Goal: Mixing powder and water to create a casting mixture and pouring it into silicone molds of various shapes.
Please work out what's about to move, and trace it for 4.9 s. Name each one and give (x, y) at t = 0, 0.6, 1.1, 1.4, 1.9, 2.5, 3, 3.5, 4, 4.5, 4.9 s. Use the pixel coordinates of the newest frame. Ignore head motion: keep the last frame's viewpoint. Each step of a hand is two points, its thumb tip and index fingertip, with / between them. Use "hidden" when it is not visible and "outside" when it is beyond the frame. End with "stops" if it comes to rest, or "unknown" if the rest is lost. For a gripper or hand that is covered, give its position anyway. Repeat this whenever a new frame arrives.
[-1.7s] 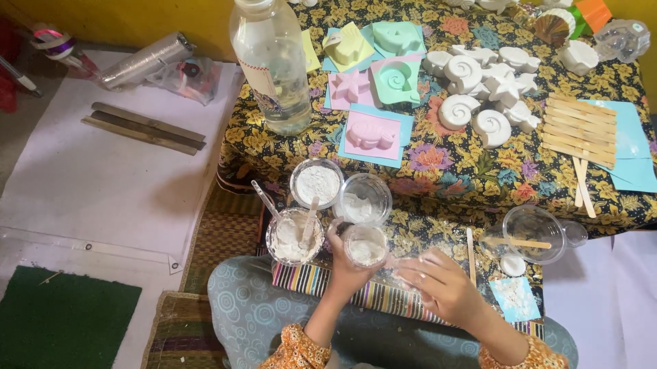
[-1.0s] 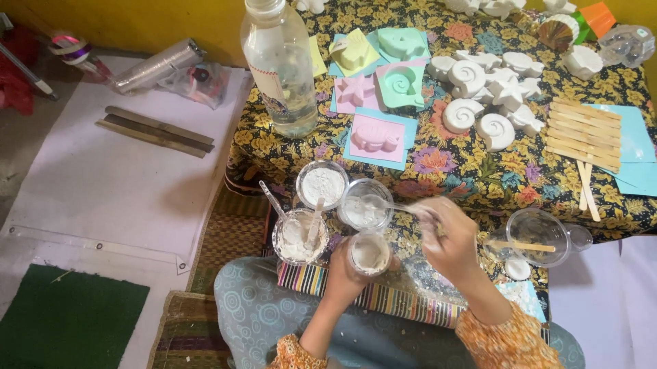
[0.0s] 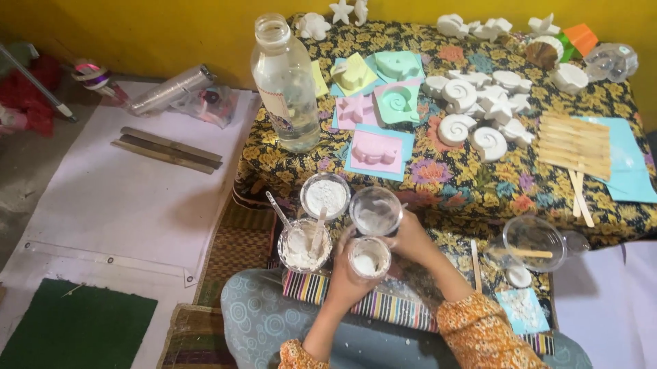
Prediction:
small clear mixing cup: (369, 258) (369, 269) (369, 266) (366, 264) (407, 282) (415, 284) (415, 284) (416, 287) (413, 284) (385, 271) (377, 272)
large clear water bottle: (285, 88) (285, 88) (308, 74) (473, 118) (504, 310) (500, 307) (499, 308) (500, 309) (498, 307) (465, 169) (311, 90)
left hand: (388, 275)/(357, 229) (395, 275)/(395, 277) (394, 275)/(390, 265) (388, 276)/(373, 252) (426, 295)/(407, 265) (433, 299)/(416, 268) (433, 300)/(416, 272) (436, 303)/(418, 273) (432, 298)/(416, 270) (404, 283)/(387, 253) (385, 284)/(378, 256)
right hand: (366, 243)/(372, 208) (296, 137)/(347, 55) (284, 100)/(315, 43) (424, 172)/(467, 69) (510, 357)/(494, 267) (508, 352)/(490, 269) (516, 357)/(490, 269) (518, 357)/(491, 270) (512, 354)/(489, 267) (447, 222)/(437, 122) (286, 114)/(314, 57)

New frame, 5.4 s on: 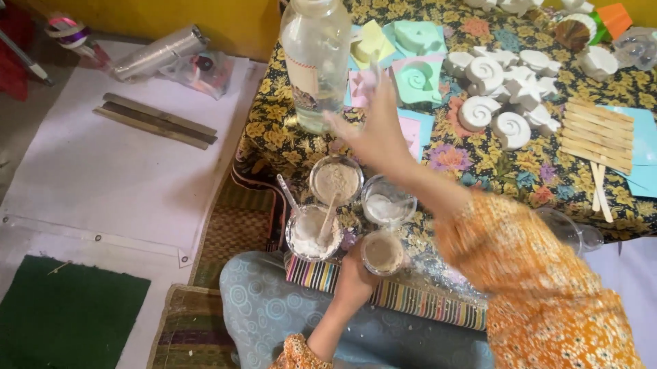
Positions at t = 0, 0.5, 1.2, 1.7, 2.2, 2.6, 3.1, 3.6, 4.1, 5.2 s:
small clear mixing cup: (382, 253) (381, 257) (398, 259) (414, 260) (413, 257) (418, 262) stops
wooden stirring stick: (328, 218) (326, 224) (413, 267) (426, 261) (421, 268) (434, 265) (426, 275) (421, 257) stops
left hand: (387, 265)/(382, 237) (384, 267)/(374, 232) (420, 277)/(407, 248) (434, 282)/(423, 246) (434, 278)/(421, 245) (435, 283)/(422, 250) (434, 281)/(417, 244) (435, 281)/(421, 247) (434, 282)/(420, 248) (436, 285)/(426, 248)
right hand: (320, 120)/(365, 74) (330, 221)/(333, 213) (423, 273)/(413, 268) (451, 271)/(429, 266) (434, 273)/(418, 269) (449, 263)/(433, 264) (444, 279)/(428, 280) (437, 255)/(422, 262) (443, 256)/(433, 265) (440, 257)/(424, 263)

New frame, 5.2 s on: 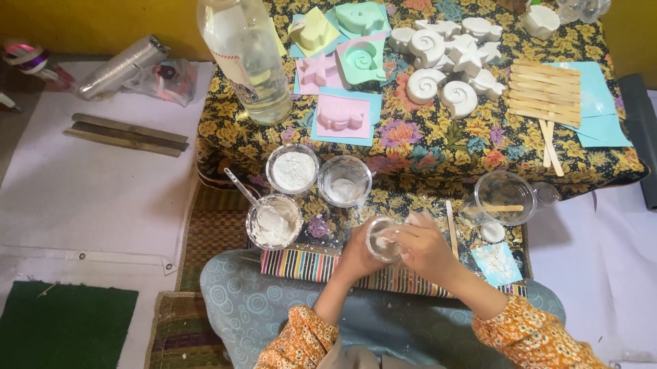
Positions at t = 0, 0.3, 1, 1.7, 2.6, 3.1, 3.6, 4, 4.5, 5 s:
small clear mixing cup: (385, 240) (388, 244) (391, 242) (400, 242) (391, 246) (378, 245) (389, 247) (397, 236) (411, 239) (409, 240)
wooden stirring stick: (388, 239) (398, 246) (402, 248) (405, 249) (392, 246) (384, 244) (399, 251) hidden hidden hidden
left hand: (404, 262)/(392, 227) (405, 260)/(392, 230) (409, 265)/(402, 228) (416, 252)/(405, 226) (406, 246)/(394, 229) (400, 242)/(387, 228) (408, 254)/(396, 229) (419, 255)/(409, 229) (413, 237)/(410, 218) (422, 239)/(418, 223)
right hand: (401, 233)/(387, 241) (411, 247)/(408, 253) (410, 245)/(404, 243) (421, 257)/(417, 259) (402, 257)/(402, 260) (408, 245)/(409, 259) (409, 256)/(414, 262) (416, 242)/(411, 246) (428, 244)/(409, 229) (423, 244)/(415, 242)

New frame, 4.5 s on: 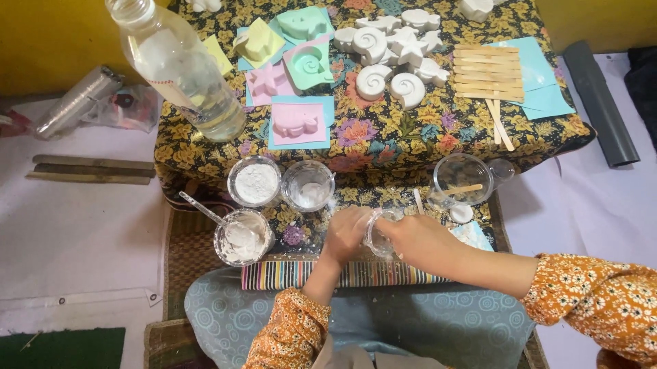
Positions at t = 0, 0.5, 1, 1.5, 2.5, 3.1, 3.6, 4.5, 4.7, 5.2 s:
small clear mixing cup: (383, 234) (378, 236) (386, 237) (383, 222) (356, 246) (332, 246) (326, 245) (375, 227) (377, 228) (383, 229)
large clear water bottle: (182, 72) (182, 72) (182, 72) (182, 72) (182, 72) (188, 66) (342, 55) (468, 231) stops
wooden stirring stick: hidden hidden hidden (389, 224) (360, 244) (393, 240) stops
left hand: (385, 232)/(380, 214) (391, 234)/(384, 218) (385, 221)/(383, 215) (377, 212)/(374, 203) (373, 246)/(357, 222) (349, 258)/(327, 228) (347, 261)/(328, 224) (381, 257)/(379, 201) (383, 258)/(380, 200) (389, 260)/(382, 200)
right hand: (398, 237)/(378, 225) (391, 238)/(383, 237) (403, 235)/(387, 229) (384, 226)/(377, 233) (380, 253)/(375, 249) (175, 112)/(209, 23) (340, 39)/(279, 84) (492, 276)/(460, 190) stops

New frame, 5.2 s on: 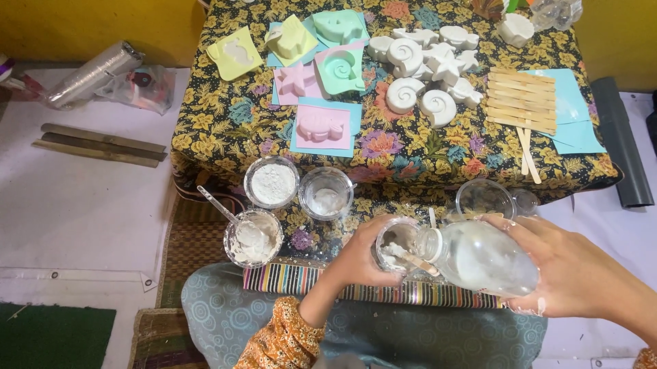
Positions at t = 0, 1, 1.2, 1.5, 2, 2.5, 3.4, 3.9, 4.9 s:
small clear mixing cup: (398, 245) (361, 242) (359, 250) (361, 248) (384, 239) (384, 245) (381, 244) (380, 245) (386, 243)
large clear water bottle: (485, 257) (263, 61) (219, 62) (211, 60) stops
wooden stirring stick: (416, 261) (416, 261) (416, 261) (416, 261) (399, 245) (391, 242) (386, 241) hidden hidden
left hand: (401, 278)/(400, 215) (373, 264)/(363, 221) (375, 267)/(367, 237) (380, 264)/(371, 239) (400, 257)/(384, 225) (402, 270)/(396, 230) (397, 237)/(390, 229) (399, 247)/(386, 229) (403, 251)/(391, 229)
right hand: (506, 308)/(483, 216) (240, 114)/(271, 20) (203, 103)/(223, 24) (225, 123)/(255, 49) (417, 258)/(416, 254) (404, 250)/(402, 251) (397, 256)/(395, 253) (406, 254)/(399, 255) (410, 252)/(403, 252)

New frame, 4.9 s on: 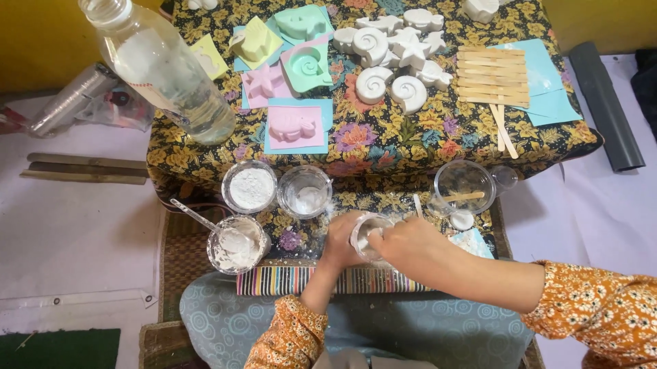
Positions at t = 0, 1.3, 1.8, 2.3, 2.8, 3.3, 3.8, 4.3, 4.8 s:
wooden stirring stick: hidden hidden hidden (379, 221) (381, 246) hidden hidden hidden (376, 220)
left hand: (388, 243)/(374, 222) (392, 244)/(376, 222) (393, 249)/(377, 223) (384, 262)/(384, 223) (393, 246)/(375, 221) (391, 239)/(378, 224) (393, 247)/(372, 222) (392, 248)/(377, 230) (388, 255)/(380, 222)
right hand: (394, 244)/(387, 244) (389, 239)/(391, 244) (401, 239)/(392, 251) (400, 223)/(400, 229) (397, 250)/(391, 249) (397, 242)/(396, 248) (390, 233)/(393, 241) (388, 255)/(373, 260) (412, 220)/(396, 223)

